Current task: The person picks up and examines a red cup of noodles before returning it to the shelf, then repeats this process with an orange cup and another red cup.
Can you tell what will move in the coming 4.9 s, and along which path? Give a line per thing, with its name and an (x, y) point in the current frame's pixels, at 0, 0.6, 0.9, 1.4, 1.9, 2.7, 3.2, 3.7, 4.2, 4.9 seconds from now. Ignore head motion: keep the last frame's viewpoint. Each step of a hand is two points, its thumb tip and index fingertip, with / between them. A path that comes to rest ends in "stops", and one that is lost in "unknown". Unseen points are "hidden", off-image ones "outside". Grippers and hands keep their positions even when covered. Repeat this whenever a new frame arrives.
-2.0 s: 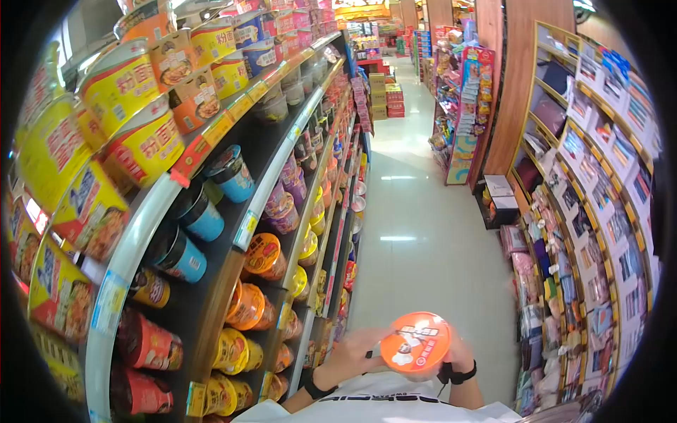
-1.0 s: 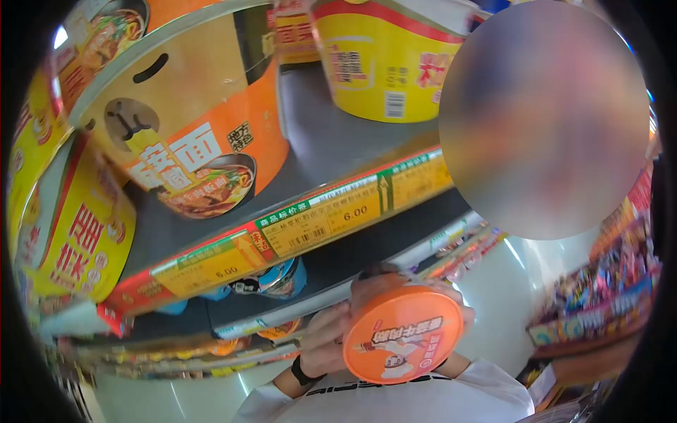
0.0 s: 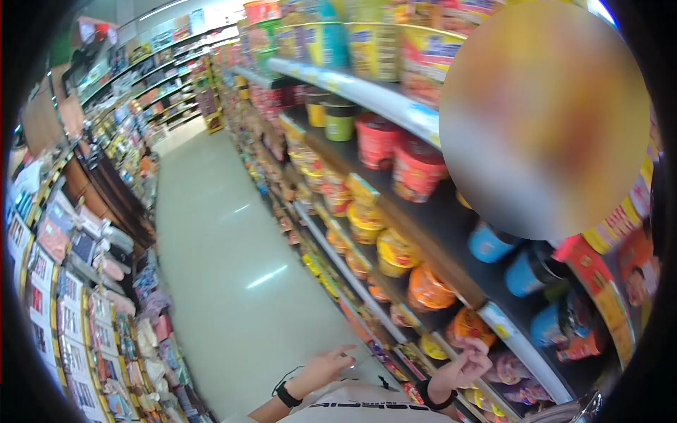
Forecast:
orange noodle cup: hidden hidden hidden hidden (251, 84) (246, 88) (244, 90) (229, 104) (215, 135) (200, 231)
left hand: (343, 367)/(350, 364) (257, 260)/(256, 259) (222, 210)/(224, 208) (217, 190)/(220, 187) (213, 156)/(217, 154) (253, 94)/(256, 89) (243, 100)/(244, 92) (229, 112)/(241, 107) (216, 140)/(223, 155) (216, 210)/(205, 239)
right hand: (467, 350)/(472, 355) (285, 223)/(288, 221) (250, 168)/(252, 166) (252, 167)/(252, 167) (231, 145)/(236, 142) (245, 89)/(253, 88) (247, 87)/(252, 89) (217, 103)/(229, 97) (206, 139)/(219, 143) (202, 242)/(209, 273)

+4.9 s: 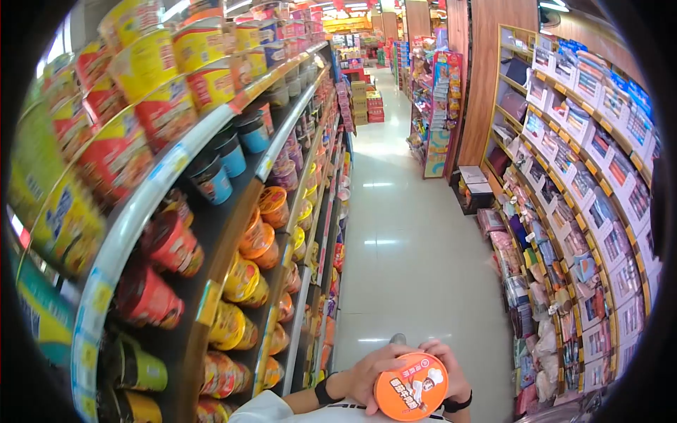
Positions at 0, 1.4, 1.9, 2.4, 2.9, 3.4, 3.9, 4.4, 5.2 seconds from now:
orange noodle cup: (410, 385) (306, 125) (275, 110) (274, 99) hidden hidden hidden hidden hidden
red noodle cup: (148, 297) (148, 297) (148, 297) (148, 297) (148, 297) (175, 314) hidden hidden hidden
left hand: (372, 415)/(406, 361) (312, 145)/(304, 140) (316, 162)/(314, 152) (339, 231)/(335, 224) (195, 277)/(172, 275) (228, 343)/(213, 341) unknown
right hand: (420, 399)/(425, 353) (308, 124)/(306, 122) (281, 104)/(281, 99) (282, 112)/(282, 107) (242, 239)/(216, 234) (193, 335)/(173, 311) unknown

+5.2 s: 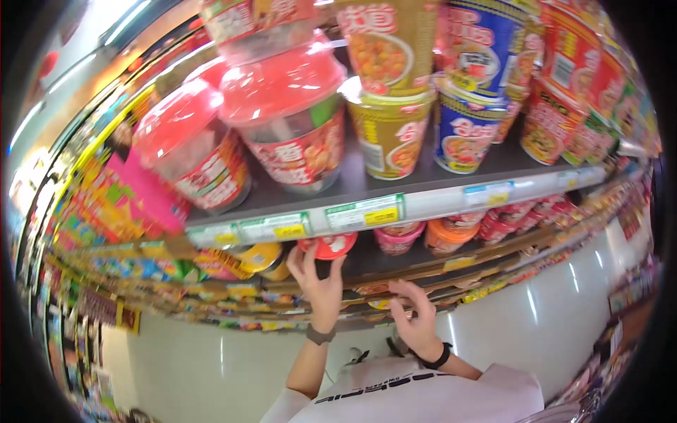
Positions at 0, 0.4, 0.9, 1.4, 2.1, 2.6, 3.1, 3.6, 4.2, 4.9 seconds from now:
red noodle cup: (329, 246) (322, 232) hidden hidden hidden hidden hidden hidden hidden hidden
red noodle cup: (620, 160) (620, 160) (620, 160) (620, 160) (620, 160) (617, 163) (620, 223) (581, 316) (467, 381) (346, 274)
left hand: (339, 257)/(315, 241) (332, 253)/(309, 243) (470, 278)/(462, 268) (552, 289)/(553, 290) (625, 212)/(625, 209) (629, 173)/(627, 168) (628, 234)/(615, 221) (604, 323)/(598, 331) (492, 374)/(475, 402) (372, 290)/(336, 278)
right hand: (392, 303)/(400, 283) (454, 325)/(466, 310) (545, 320)/(552, 311) (591, 302)/(591, 300) (615, 226)/(616, 227) (633, 188)/(627, 183) (633, 231)/(634, 210) (601, 297)/(581, 298) (504, 362)/(478, 352) (388, 294)/(391, 251)

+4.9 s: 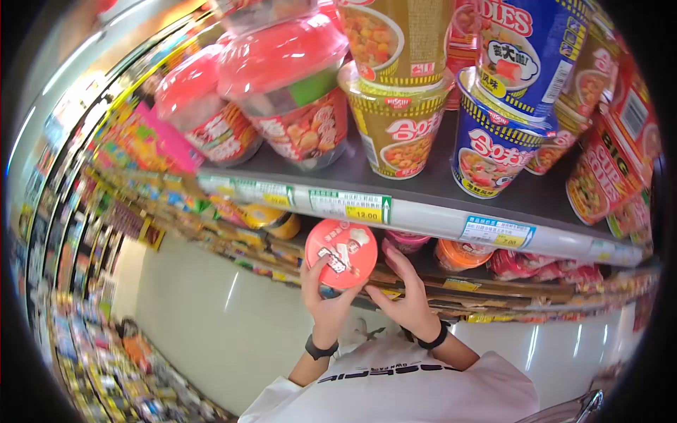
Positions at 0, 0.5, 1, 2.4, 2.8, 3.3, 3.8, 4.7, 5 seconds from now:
red noodle cup: (341, 255) (342, 231) hidden hidden hidden hidden hidden hidden hidden
left hand: (358, 280)/(323, 256) (354, 239)/(322, 210) (510, 348)/(516, 351) (609, 360)/(609, 358) unknown
right hand: (368, 291)/(385, 250) (404, 326)/(413, 309) (527, 372)/(529, 371) unknown

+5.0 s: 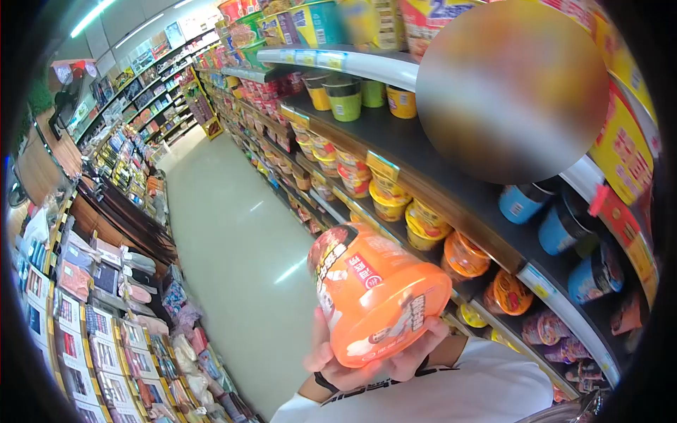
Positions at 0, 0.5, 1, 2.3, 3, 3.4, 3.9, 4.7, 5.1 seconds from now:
orange noodle cup: (376, 294) (350, 172) (374, 120) hidden hidden hidden (381, 113) stops
orange noodle cup: (628, 314) (628, 314) (628, 314) (628, 314) (628, 314) (627, 334) (617, 345) (481, 223) (444, 137)
left hand: (377, 337)/(368, 362) (345, 203)/(338, 207) (368, 125)/(358, 107) (461, 419)/(459, 417) unknown
right hand: (388, 353)/(432, 326) (340, 205)/(356, 194) (369, 137)/(399, 116) outside unknown

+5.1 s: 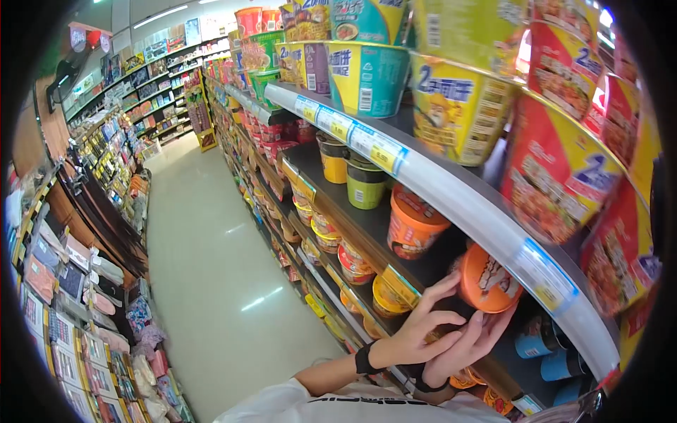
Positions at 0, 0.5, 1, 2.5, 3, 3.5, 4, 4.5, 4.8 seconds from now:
orange noodle cup: (487, 277) (473, 269) (473, 269) (473, 269) (473, 269) (473, 269) (473, 269) (473, 269) hidden
red noodle cup: hidden hidden (216, 110) (232, 107) (209, 124) (185, 167) (197, 226) outside hidden
left hand: (458, 333)/(462, 317) (287, 247)/(279, 244) (185, 214)/(183, 214) (232, 125)/(235, 120) (217, 149)/(214, 137) (206, 202)/(202, 188) (230, 276)/(228, 258) outside outside
right hand: (483, 314)/(515, 295) (317, 251)/(323, 253) (236, 192)/(237, 190) (232, 127)/(241, 117) (219, 158)/(223, 153) (200, 221)/(198, 225) (220, 310)/(214, 315) outside outside

